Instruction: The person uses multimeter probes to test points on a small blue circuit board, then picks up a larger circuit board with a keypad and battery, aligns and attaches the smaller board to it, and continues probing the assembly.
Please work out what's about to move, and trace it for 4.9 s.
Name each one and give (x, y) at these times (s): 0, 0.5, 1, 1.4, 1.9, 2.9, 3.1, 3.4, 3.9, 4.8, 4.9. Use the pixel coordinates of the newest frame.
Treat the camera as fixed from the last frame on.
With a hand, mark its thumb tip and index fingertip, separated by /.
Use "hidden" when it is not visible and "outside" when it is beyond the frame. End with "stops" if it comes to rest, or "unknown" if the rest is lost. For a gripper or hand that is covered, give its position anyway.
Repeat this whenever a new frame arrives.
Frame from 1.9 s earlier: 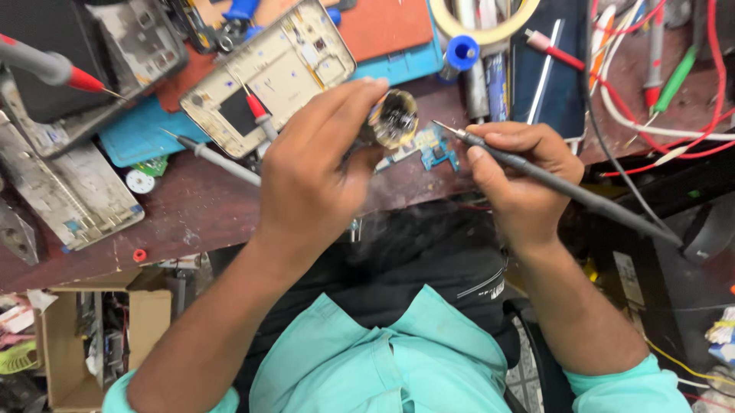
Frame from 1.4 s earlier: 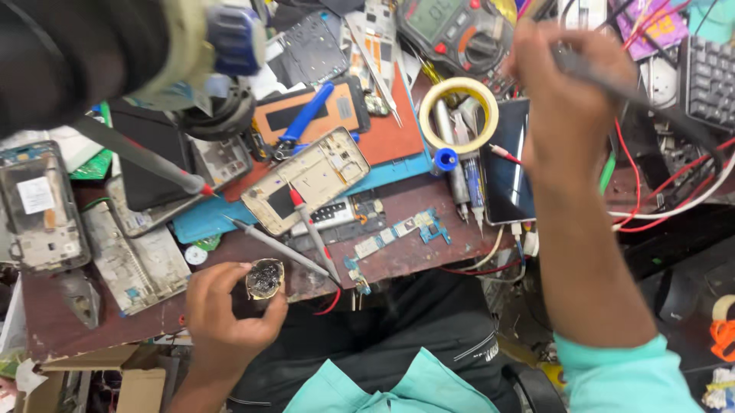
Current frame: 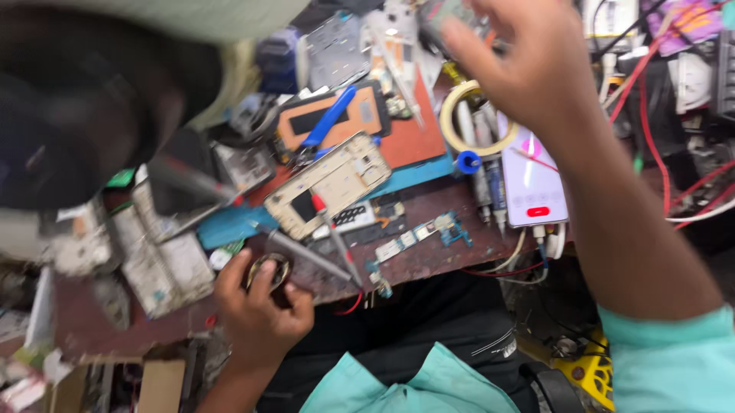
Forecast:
small blue circuit board: (416, 236) (412, 219) (412, 233) (417, 247) (414, 245) (455, 262) (455, 262) (455, 262) (455, 262) (448, 256) (447, 257)
thin red wire lead with taped joint: (670, 258) (670, 258) (670, 258) (670, 258) (670, 258) (569, 193) (460, 142) (429, 185) (520, 239) (519, 257) (522, 256)
grey test probe with red cable: (623, 161) (623, 161) (623, 161) (623, 161) (623, 161) (623, 161) (623, 161) (601, 125) (660, 189) (549, 267) (554, 265)
left hand: (289, 282)/(264, 263) (399, 256)/(383, 230) (396, 266)/(379, 264) (401, 279)/(405, 263) (410, 274)/(397, 264) (425, 198)/(429, 190) (312, 198)/(311, 193) (340, 231)/(330, 223) (412, 253)/(409, 244) (414, 287)/(418, 288) (414, 295)/(417, 292)
right hand: (456, 30)/outside (418, 323)/(419, 309) (382, 349)/(378, 341) (385, 345)/(380, 336) (422, 369)/(413, 354) (558, 232)/(558, 216) (591, 162)/(591, 147) (580, 143)/(597, 135) (667, 170)/(641, 172) (484, 256)/(522, 251) (483, 254)/(520, 249)

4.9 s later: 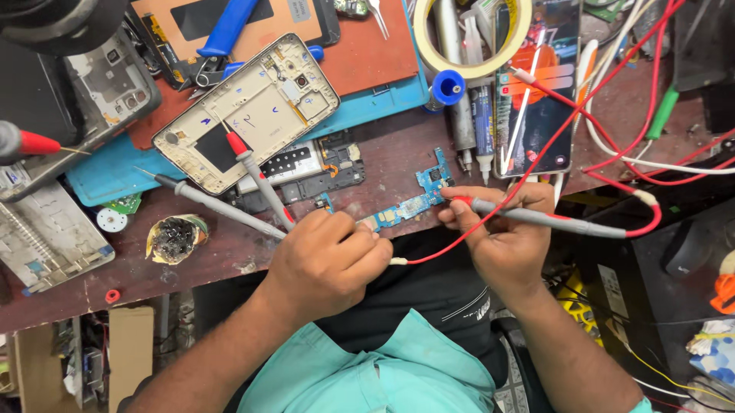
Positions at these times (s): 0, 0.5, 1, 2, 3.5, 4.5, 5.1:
small blue circuit board: (402, 211) (407, 210) (408, 211) (420, 207) (426, 184) (425, 189) (423, 191)
thin red wire lead with taped joint: (500, 208) (487, 207) (482, 195) (491, 162) (498, 99) (502, 102) (502, 104)
grey test probe with red cable: (537, 218) (527, 210) (525, 199) (533, 188) (495, 174) (508, 189) (511, 199)
left hand: (374, 249)/(376, 246) (379, 251)/(380, 248) (371, 242)/(378, 236) (372, 212)/(385, 203) (370, 201)/(378, 194) stops
right hand: (459, 201)/(501, 195) (449, 203)/(488, 194) (444, 193)/(464, 180) (447, 171)/(485, 162) (423, 157)/(447, 154) (423, 157)/(453, 154) (426, 157)/(455, 154)

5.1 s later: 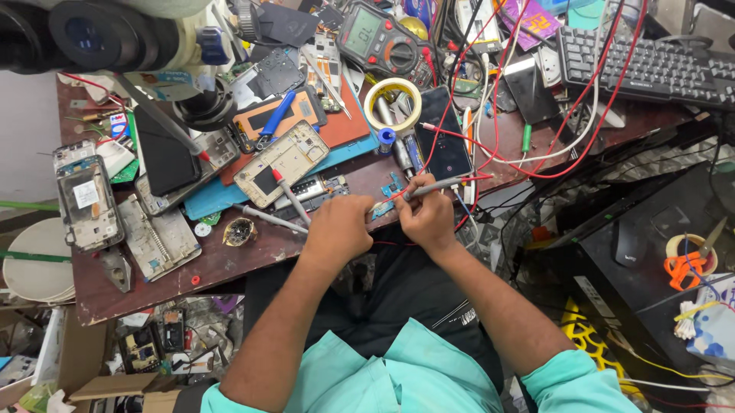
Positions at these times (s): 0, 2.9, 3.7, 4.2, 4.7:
thin red wire lead with taped joint: (432, 151) (431, 158) (427, 168) (433, 167) (435, 167)
grey test probe with red cable: (432, 187) hidden hidden (486, 241) (452, 229)

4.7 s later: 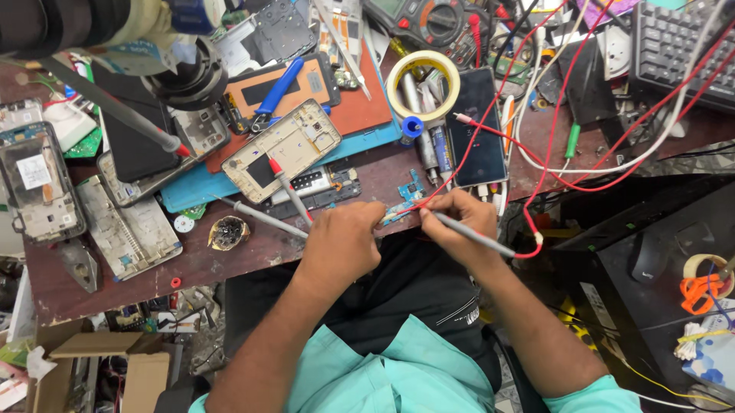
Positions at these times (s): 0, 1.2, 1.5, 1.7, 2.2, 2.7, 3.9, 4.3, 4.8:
thin red wire lead with taped joint: (462, 164) (466, 162) (458, 159) (459, 151) (452, 146) (451, 146) (463, 154) stops
grey test probe with red cable: (471, 234) (473, 230) (452, 232) (450, 225) (447, 220) (448, 220) (472, 216) (476, 219) (477, 221)

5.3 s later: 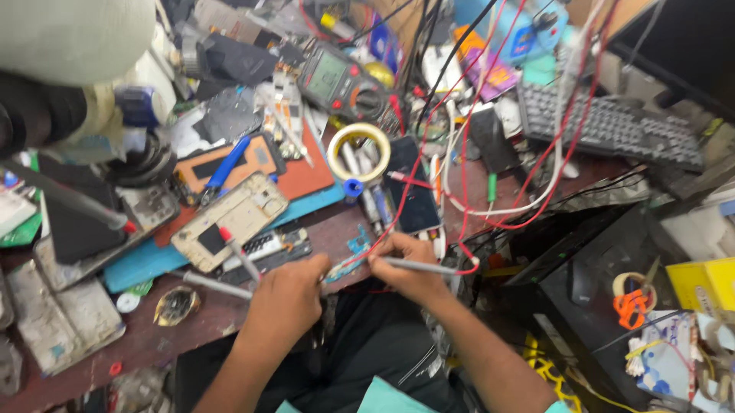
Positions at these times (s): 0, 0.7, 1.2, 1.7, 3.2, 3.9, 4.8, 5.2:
thin red wire lead with taped joint: (402, 202) (404, 227) (403, 235) (407, 241) (407, 230) (401, 219) (406, 229) (407, 230)
grey test probe with red cable: (416, 265) (429, 270) (430, 278) (433, 281) (423, 274) (409, 265) (425, 267) (429, 270)
left hand: (316, 280)/(319, 275) (310, 296)/(318, 289) (315, 304)/(324, 294) (318, 312)/(323, 303) (318, 307)/(325, 299) (311, 296)/(319, 286) (317, 304)/(323, 296) (319, 305)/(324, 297)
right hand: (374, 260)/(377, 258) (379, 264)/(384, 263) (378, 271)/(384, 268) (379, 273)/(385, 271) (375, 269)/(378, 268) (365, 262)/(369, 262) (374, 262)/(379, 261) (376, 264)/(379, 262)

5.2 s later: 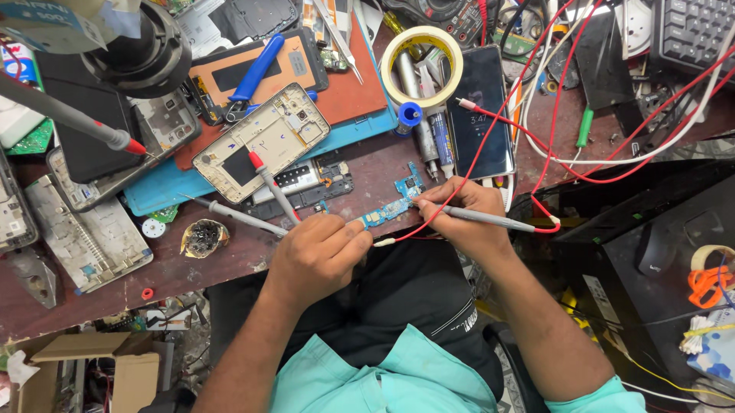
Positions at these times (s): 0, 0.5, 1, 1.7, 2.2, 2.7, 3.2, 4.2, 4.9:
thin red wire lead with taped joint: (471, 170) (475, 157) (462, 154) (469, 134) (460, 143) (454, 135) (455, 140) (451, 128) (453, 147)
grey test probe with red cable: (485, 218) (481, 218) (459, 211) (458, 209) (465, 210) (471, 207) (478, 210) (468, 208) (450, 263)
left hand: (358, 245)/(364, 238) (353, 245)/(362, 236) (353, 237)/(362, 229) (361, 235)/(364, 231) (357, 237)/(361, 234) (353, 234)/(359, 227) (350, 237)/(361, 229) (343, 228)/(350, 222) (352, 239)/(358, 234)
right hand: (422, 204)/(426, 202) (420, 206)/(423, 204) (409, 201)/(414, 201) (409, 200)/(413, 198) (415, 202)/(419, 201) (418, 196)/(423, 197) (421, 199)/(425, 199) (414, 201)/(418, 198) (407, 219)/(424, 220)

